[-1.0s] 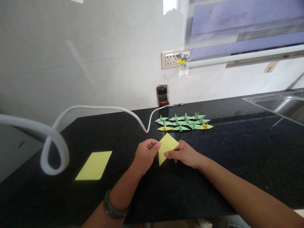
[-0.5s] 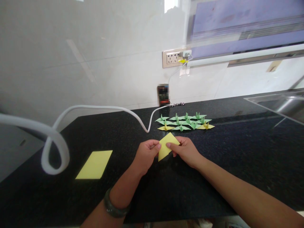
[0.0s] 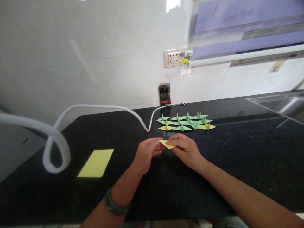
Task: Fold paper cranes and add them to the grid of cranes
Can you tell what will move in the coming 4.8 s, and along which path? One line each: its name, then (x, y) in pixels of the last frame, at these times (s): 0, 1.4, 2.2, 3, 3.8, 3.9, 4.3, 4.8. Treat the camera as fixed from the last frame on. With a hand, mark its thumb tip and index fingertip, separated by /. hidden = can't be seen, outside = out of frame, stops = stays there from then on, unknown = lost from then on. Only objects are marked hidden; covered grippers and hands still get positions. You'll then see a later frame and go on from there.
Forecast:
left hand: (160, 140)/(163, 140) (169, 147)/(169, 150) (169, 147)/(169, 152) (167, 146)/(168, 151) (166, 147)/(165, 155) (166, 147)/(166, 153) (165, 145)/(168, 151) (165, 145)/(168, 150)
right hand: (171, 147)/(165, 145) (171, 143)/(170, 143) (170, 143)/(172, 138) (167, 147)/(168, 148) (169, 144)/(172, 150) (170, 144)/(173, 149) (174, 141)/(170, 144) (174, 141)/(170, 144)

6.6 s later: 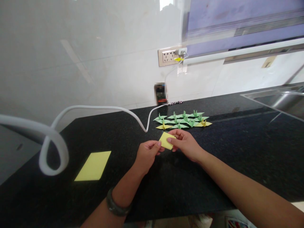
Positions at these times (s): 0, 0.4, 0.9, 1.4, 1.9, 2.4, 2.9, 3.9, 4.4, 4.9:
yellow folded origami paper: (167, 141) (166, 142) (166, 142) (165, 144) (166, 141) (162, 137) (171, 146) (161, 138) (164, 141) (165, 148)
left hand: (162, 143)/(164, 145) (167, 148)/(167, 151) (166, 147)/(164, 150) (164, 146)/(162, 152) (168, 149)/(167, 154) (165, 145)/(165, 149) (169, 152)/(170, 158) (162, 141)/(166, 144) (166, 145)/(167, 142) (165, 145)/(167, 145)
right hand: (168, 140)/(167, 137) (166, 146)/(166, 138) (166, 142)/(167, 145) (166, 143)/(167, 147) (167, 141)/(168, 144) (172, 134)/(176, 140) (172, 134)/(171, 140) (169, 142)/(164, 132) (168, 142)/(166, 143) (169, 143)/(164, 143)

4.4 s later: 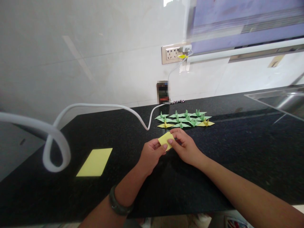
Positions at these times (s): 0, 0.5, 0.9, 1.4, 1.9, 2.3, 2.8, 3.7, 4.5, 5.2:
yellow folded origami paper: (166, 140) (167, 147) (163, 140) (163, 139) (162, 140) (163, 139) (162, 139) (166, 143) (164, 146) (163, 148)
left hand: (169, 144)/(169, 141) (167, 144)/(169, 144) (161, 140)/(164, 139) (161, 139)/(165, 138) (159, 138)/(163, 137) (160, 138)/(163, 137) (159, 138)/(163, 137) (162, 141)/(168, 139) (161, 140)/(167, 142) (161, 140)/(165, 145)
right hand: (171, 141)/(168, 142) (171, 142)/(166, 142) (171, 141)/(169, 132) (171, 140)/(167, 131) (170, 142)/(166, 131) (170, 141)/(167, 132) (170, 143)/(166, 136) (170, 140)/(168, 141) (171, 146)/(162, 142) (169, 151)/(161, 146)

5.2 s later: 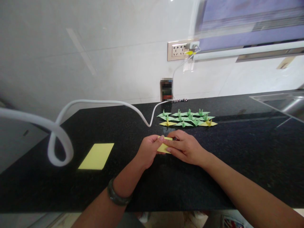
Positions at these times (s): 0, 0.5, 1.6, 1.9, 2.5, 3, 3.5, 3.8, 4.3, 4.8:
yellow folded origami paper: (165, 145) (165, 144) (168, 143) (168, 145) (169, 145) (170, 144) stops
left hand: (164, 137)/(167, 142) (164, 138)/(167, 141) (167, 140)/(170, 138) (168, 142)/(172, 140) (169, 142)/(173, 141) (170, 144)/(173, 140) (166, 142)/(166, 140) stops
right hand: (171, 149)/(163, 143) (168, 143)/(170, 146) (171, 138)/(169, 139) (171, 139)/(170, 141) (171, 140)/(169, 142) (172, 139)/(170, 141) (173, 137)/(172, 137) stops

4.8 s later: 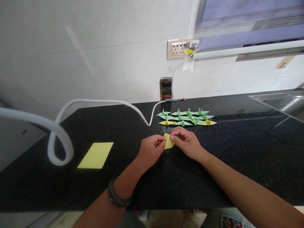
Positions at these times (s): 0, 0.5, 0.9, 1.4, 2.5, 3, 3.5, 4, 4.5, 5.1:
left hand: (165, 142)/(167, 141) (167, 143)/(165, 132) (167, 142)/(166, 133) (166, 139)/(168, 139) (168, 142)/(167, 142) (168, 142)/(168, 142) (168, 143)/(167, 142) (165, 139)/(164, 140) (165, 138)/(165, 140) (162, 136)/(165, 139)
right hand: (172, 137)/(171, 138) (172, 137)/(172, 139) (172, 138)/(171, 139) (172, 138)/(171, 139) (171, 141)/(169, 141) (172, 141)/(167, 139) (172, 141)/(166, 140) (170, 140)/(167, 133) (170, 139)/(171, 142) (172, 143)/(164, 140)

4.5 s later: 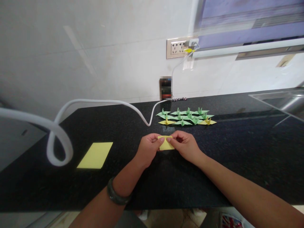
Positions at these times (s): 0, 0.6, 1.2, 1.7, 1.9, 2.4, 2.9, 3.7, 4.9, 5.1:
yellow folded origami paper: (166, 143) (165, 144) (164, 146) (164, 146) (164, 146) (165, 145) (166, 140) (164, 139) (167, 137) (167, 137)
left hand: (164, 138)/(164, 139) (161, 136)/(165, 139) (163, 137)/(165, 141) (165, 139)/(165, 140) (164, 138)/(164, 140) (166, 139)/(165, 142) (167, 141)/(170, 145) (164, 139)/(165, 142) (169, 144)/(170, 149) (169, 143)/(171, 148)
right hand: (169, 139)/(170, 141) (172, 143)/(164, 140) (172, 148)/(162, 147) (167, 144)/(171, 148) (167, 144)/(171, 148) (169, 139)/(170, 144) (173, 137)/(169, 134) (171, 143)/(166, 144) (171, 138)/(169, 141) (170, 138)/(170, 134)

